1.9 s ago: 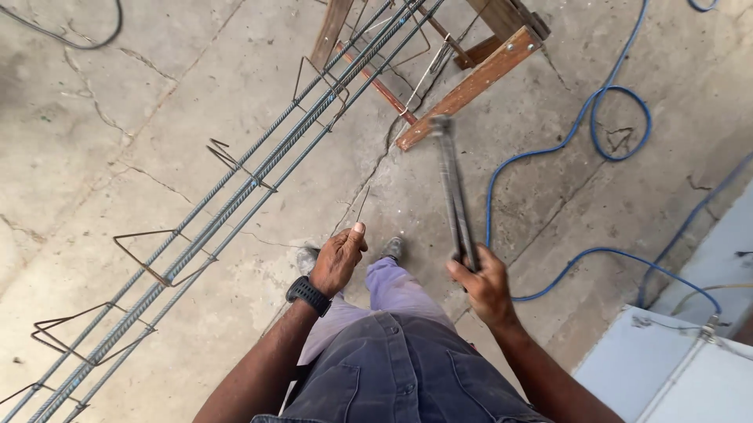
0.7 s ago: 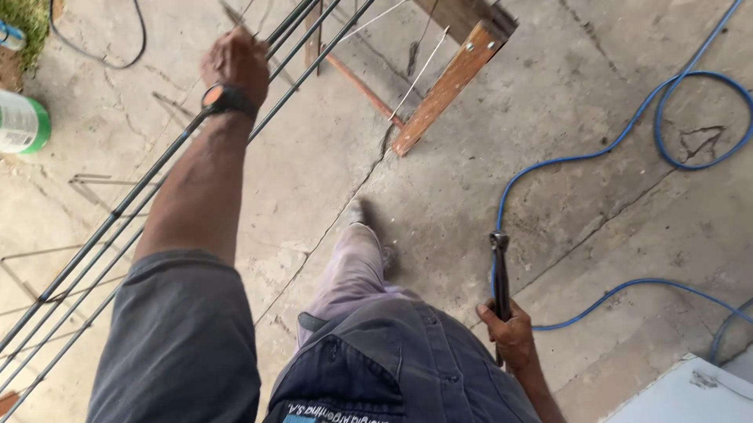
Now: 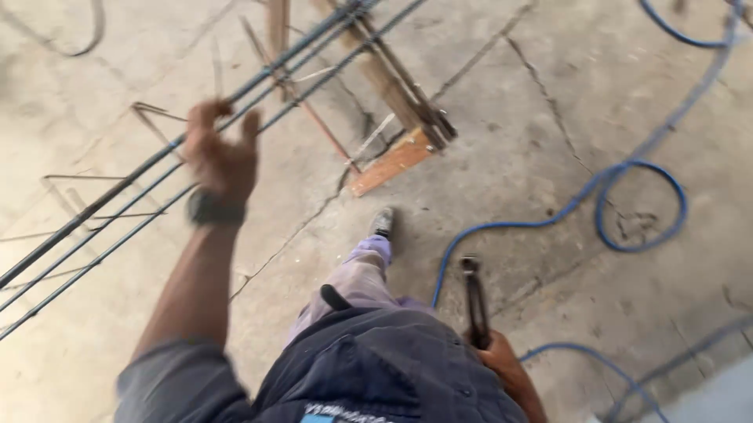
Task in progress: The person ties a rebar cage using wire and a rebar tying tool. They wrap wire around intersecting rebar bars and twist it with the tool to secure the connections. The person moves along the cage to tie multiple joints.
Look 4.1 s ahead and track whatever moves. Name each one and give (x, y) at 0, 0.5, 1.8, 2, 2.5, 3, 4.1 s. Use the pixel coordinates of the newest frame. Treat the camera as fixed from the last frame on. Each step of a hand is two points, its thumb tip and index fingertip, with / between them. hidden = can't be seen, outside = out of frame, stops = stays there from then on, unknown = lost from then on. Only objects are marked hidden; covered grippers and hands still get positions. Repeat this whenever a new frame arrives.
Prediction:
long steel tying pincers: (475, 305) (547, 246) outside outside outside stops
bundle of tie wires: (216, 118) (266, 44) hidden hidden hidden outside outside
long rebar cage: (188, 153) (188, 153) (188, 153) (188, 153) (188, 153) (188, 153) outside
left hand: (253, 113)/(232, 112) (272, 71)/(274, 41) outside outside outside outside outside
right hand: (459, 344)/(466, 344) (543, 271)/(549, 284) outside outside outside outside outside

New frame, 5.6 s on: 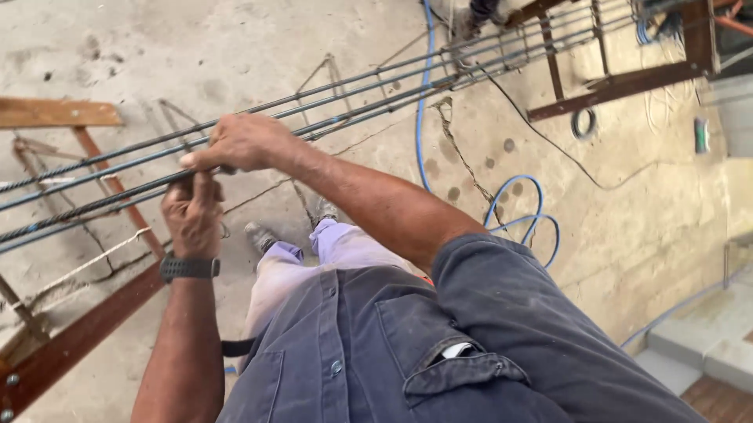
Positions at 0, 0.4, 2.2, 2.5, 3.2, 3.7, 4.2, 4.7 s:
piece of tie wire: hidden hidden hidden (170, 118) (170, 118) (199, 163) (190, 120) (187, 123)
long rebar cage: (282, 123) (307, 120) (305, 98) (245, 132) (200, 135) (205, 143) (211, 138) (213, 142)
left hand: (201, 167)/(213, 180) (209, 169)/(217, 178) (170, 184)/(177, 176) (206, 160)/(216, 169) (207, 158)/(204, 164) (200, 182)/(200, 162) (202, 163)/(210, 158) (203, 160)/(214, 171)
right hand: (189, 168)/(219, 172) (448, 12)/(451, 3) (514, 47)/(506, 37) (373, 62)/(357, 76) (180, 148)/(238, 159) (188, 148)/(245, 158) (189, 148)/(244, 156) (165, 124)/(205, 129)

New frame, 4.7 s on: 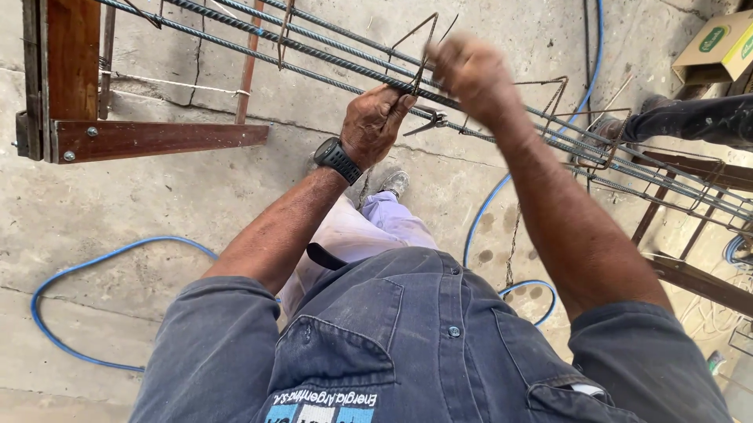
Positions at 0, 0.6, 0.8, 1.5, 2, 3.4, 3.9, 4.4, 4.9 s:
piece of tie wire: (428, 59) (418, 102) (418, 106) (423, 102) (419, 84) (398, 96) (411, 92) (409, 94) (403, 91)
left hand: (410, 97)/(401, 109) (413, 97)/(405, 106) (410, 99)/(409, 101) (417, 101)/(403, 104) (414, 102)/(400, 111) (386, 99)/(398, 95) (439, 107)/(420, 111) (413, 112)/(389, 116) (401, 108)/(395, 115)
right hand: (424, 49)/(434, 74) (427, 116)/(433, 132) (421, 123)/(430, 132) (460, 121)/(458, 129) (425, 71)/(428, 69) (407, 93)/(434, 104) (406, 93)/(408, 95) (418, 96)/(411, 104) (429, 102)/(433, 111)

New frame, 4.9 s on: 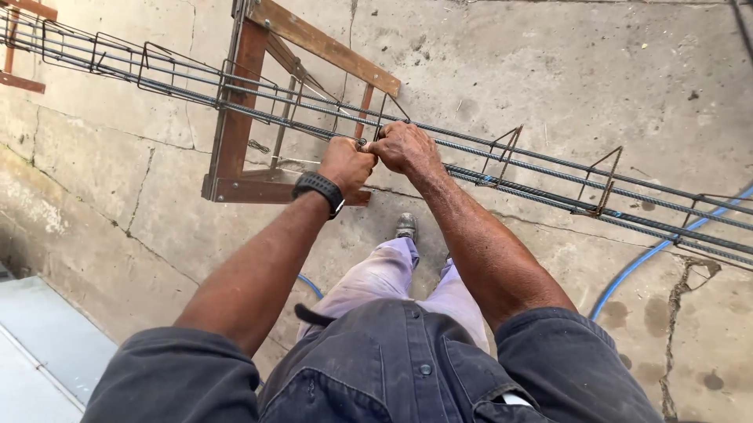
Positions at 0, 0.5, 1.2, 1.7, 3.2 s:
long steel tying pincers: hidden hidden (438, 176) (436, 224) (370, 213)
long rebar cage: (376, 132) (392, 132) (375, 133) (376, 132) (367, 129)
left hand: (368, 157)/(370, 163) (361, 153)/(361, 154) (357, 157)/(367, 152) (360, 157)/(377, 153) (354, 129)/(350, 150)
right hand: (375, 149)/(384, 157) (363, 142)/(379, 147) (439, 171)/(447, 175) (411, 206)/(413, 206) (333, 242)/(344, 254)

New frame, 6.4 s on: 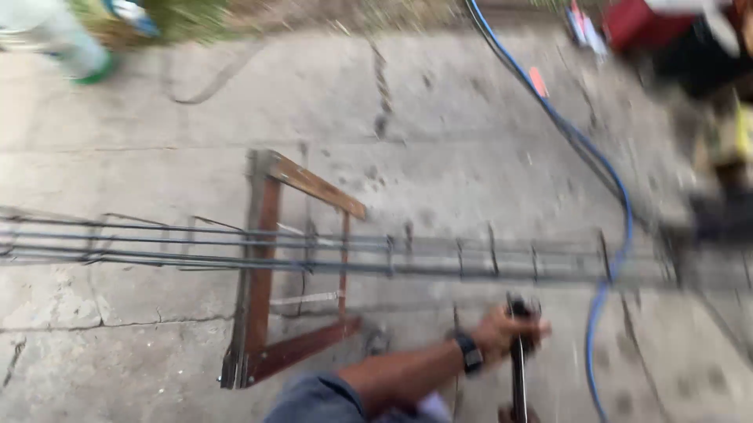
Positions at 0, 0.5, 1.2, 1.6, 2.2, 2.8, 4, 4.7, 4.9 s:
long steel tying pincers: (519, 364) (550, 401) (546, 403) (557, 400) (608, 408) outside outside (628, 315) (652, 340)
bundle of tie wires: hidden (523, 349) (520, 364) (519, 373) (528, 383) (450, 385) hidden (329, 320) (329, 320)
piece of tie wire: hidden hidden hidden hidden (562, 408) hidden outside (565, 381) (567, 376)
left hand: (543, 323)/(532, 324) (530, 320)/(541, 345) (531, 374)/(522, 376) (525, 385)/(528, 388) (563, 387)/(555, 396) (476, 366)/(473, 385) outside (546, 395)/(538, 399) (551, 393)/(540, 397)
right hand: (498, 410)/outside outside (532, 377)/(527, 384) (532, 379)/(534, 389) (583, 389)/(582, 398) outside outside (618, 326)/(620, 340) (630, 301)/(625, 311)

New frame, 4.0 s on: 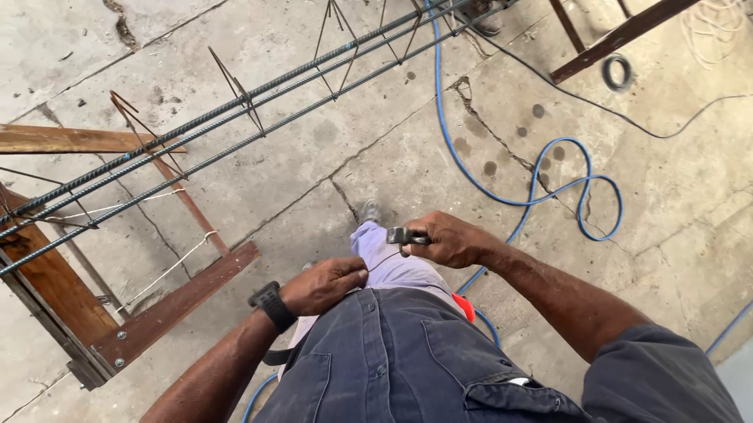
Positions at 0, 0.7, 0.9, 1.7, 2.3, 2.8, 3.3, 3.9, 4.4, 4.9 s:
long steel tying pincers: (408, 237) (405, 77) (438, 90) (382, 112) (381, 120) (331, 151) (323, 164) (317, 238) (263, 337) outside
piece of tie wire: (384, 258) (372, 164) (376, 160) (363, 151) (314, 203) (266, 252) (245, 274) (307, 297) (281, 374) outside
left hand: (368, 269)/(372, 277) (357, 184)/(357, 193) (363, 181)/(362, 191) (357, 179)/(359, 180) (316, 240)/(319, 237) (278, 286)/(282, 282) (258, 297)/(264, 289) (302, 318)/(300, 313) (292, 379)/(295, 396) outside
right hand: (401, 246)/(416, 250) (401, 92)/(411, 104) (406, 65)/(411, 79) (350, 93)/(355, 106) (351, 98)/(356, 108) (308, 149)/(321, 155) (301, 163)/(312, 166) (308, 255)/(315, 256) (276, 344)/(288, 333) outside

